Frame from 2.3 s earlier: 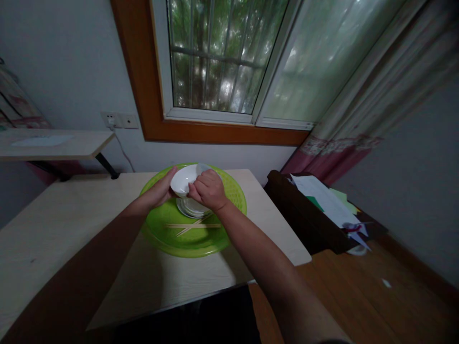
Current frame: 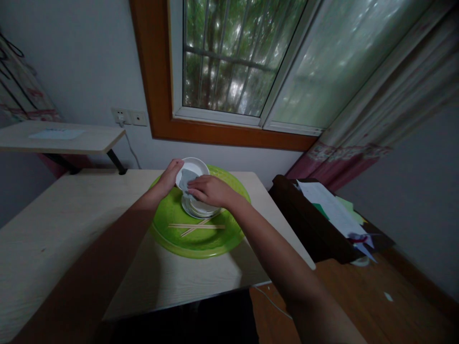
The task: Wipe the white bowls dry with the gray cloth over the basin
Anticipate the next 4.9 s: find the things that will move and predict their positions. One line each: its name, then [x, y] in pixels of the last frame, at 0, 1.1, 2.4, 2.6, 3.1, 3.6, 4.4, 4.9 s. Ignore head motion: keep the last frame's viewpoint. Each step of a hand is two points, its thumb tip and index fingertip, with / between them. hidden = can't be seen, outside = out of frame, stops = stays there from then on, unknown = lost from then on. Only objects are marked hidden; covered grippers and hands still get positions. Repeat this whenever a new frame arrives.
gray cloth: [187, 179] [186, 179] [192, 174] [192, 173] [194, 168] [189, 179] [199, 169] [188, 181]
right hand: [189, 193]/[188, 192] [179, 203]/[185, 188] [181, 200]/[188, 188] [182, 200]/[185, 190] [185, 195]/[186, 180] [181, 199]/[188, 190] [186, 193]/[193, 174] [189, 195]/[185, 191]

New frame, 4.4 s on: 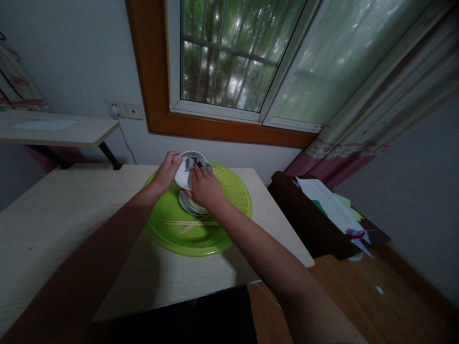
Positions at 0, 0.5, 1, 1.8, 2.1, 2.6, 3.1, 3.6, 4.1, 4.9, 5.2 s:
gray cloth: [197, 164] [185, 177] [194, 162] [189, 169] [193, 164] [195, 169] [186, 171] [199, 165] [185, 183] [190, 170] [184, 174]
right hand: [184, 189]/[191, 169] [186, 191]/[182, 186] [186, 190]/[187, 168] [185, 190]/[179, 178] [186, 191]/[184, 168] [188, 187]/[193, 181] [180, 192]/[182, 175] [182, 192]/[188, 170] [178, 199]/[183, 186] [178, 197]/[180, 171] [178, 194]/[180, 173]

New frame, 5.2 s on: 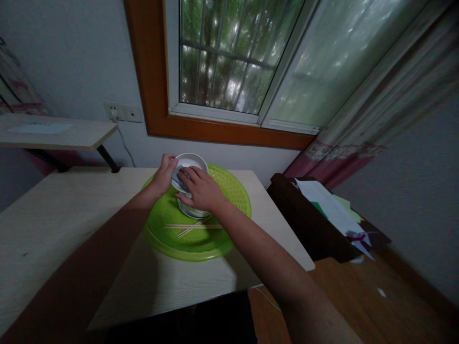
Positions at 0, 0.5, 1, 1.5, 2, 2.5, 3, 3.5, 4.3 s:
gray cloth: [182, 177] [185, 175] [196, 163] [185, 177] [184, 169] [197, 164] [183, 176] [181, 174] [193, 167]
right hand: [177, 198]/[179, 176] [178, 199]/[178, 185] [181, 194]/[186, 171] [185, 194]/[186, 188] [181, 197]/[177, 177] [191, 186]/[191, 170] [184, 193]/[179, 185] [180, 196]/[175, 180] [180, 194]/[189, 171]

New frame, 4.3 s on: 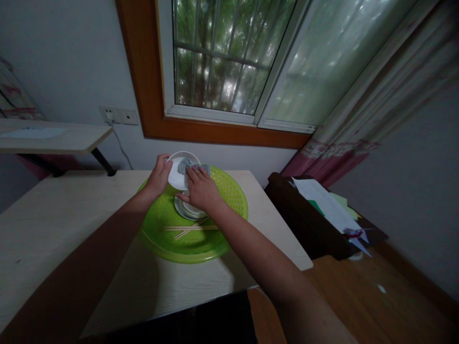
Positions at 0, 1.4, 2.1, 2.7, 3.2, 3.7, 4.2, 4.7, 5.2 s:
gray cloth: [189, 168] [186, 172] [183, 179] [192, 167] [187, 170] [192, 167] [186, 176] stops
right hand: [176, 196]/[186, 173] [183, 192]/[186, 182] [176, 199]/[167, 180] [192, 182]/[187, 174] [190, 184]/[183, 174] [187, 189]/[182, 170] [188, 188]/[186, 187] [186, 191]/[186, 190] [186, 188]/[185, 187]

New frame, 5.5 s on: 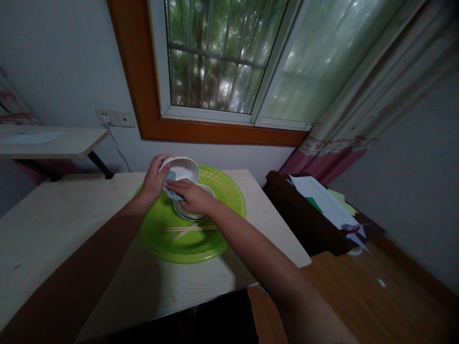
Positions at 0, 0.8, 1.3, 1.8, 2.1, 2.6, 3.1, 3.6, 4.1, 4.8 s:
white bowl with pink flower: [180, 174] [177, 172] [173, 168] [170, 167] [170, 166] [170, 166] [174, 168] [180, 174] stops
gray cloth: [171, 183] [172, 179] [175, 172] [174, 173] [171, 175] [176, 170] [167, 183] [184, 172] [173, 181] [174, 182]
left hand: [169, 164]/[171, 157] [167, 162]/[165, 154] [162, 159]/[152, 155] [157, 157]/[149, 155] [157, 157]/[149, 156] [158, 157]/[148, 156] [161, 159]/[153, 157] [170, 162]/[170, 160] stops
right hand: [181, 198]/[164, 186] [181, 196]/[173, 188] [184, 188]/[178, 182] [183, 191]/[175, 184] [182, 195]/[171, 186] [184, 187]/[178, 181] [179, 201]/[162, 186] [186, 184]/[185, 181] [180, 193]/[179, 191] [180, 193]/[179, 192]

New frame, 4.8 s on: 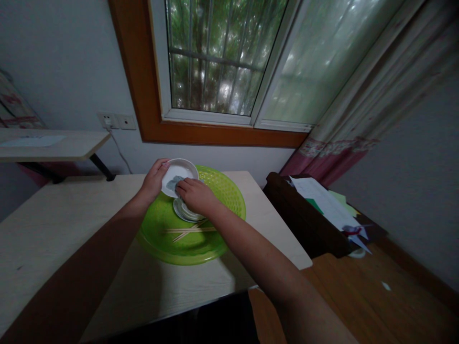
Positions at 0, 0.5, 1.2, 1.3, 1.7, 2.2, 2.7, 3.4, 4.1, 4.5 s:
gray cloth: [175, 183] [186, 170] [176, 176] [178, 172] [184, 183] [175, 177] [185, 175] [175, 179] [174, 183] [174, 183]
right hand: [180, 195]/[180, 193] [184, 186]/[184, 179] [179, 194]/[173, 187] [179, 195]/[174, 180] [185, 190]/[186, 189] [179, 194]/[171, 187] [184, 188]/[183, 177] [177, 194]/[177, 192] stops

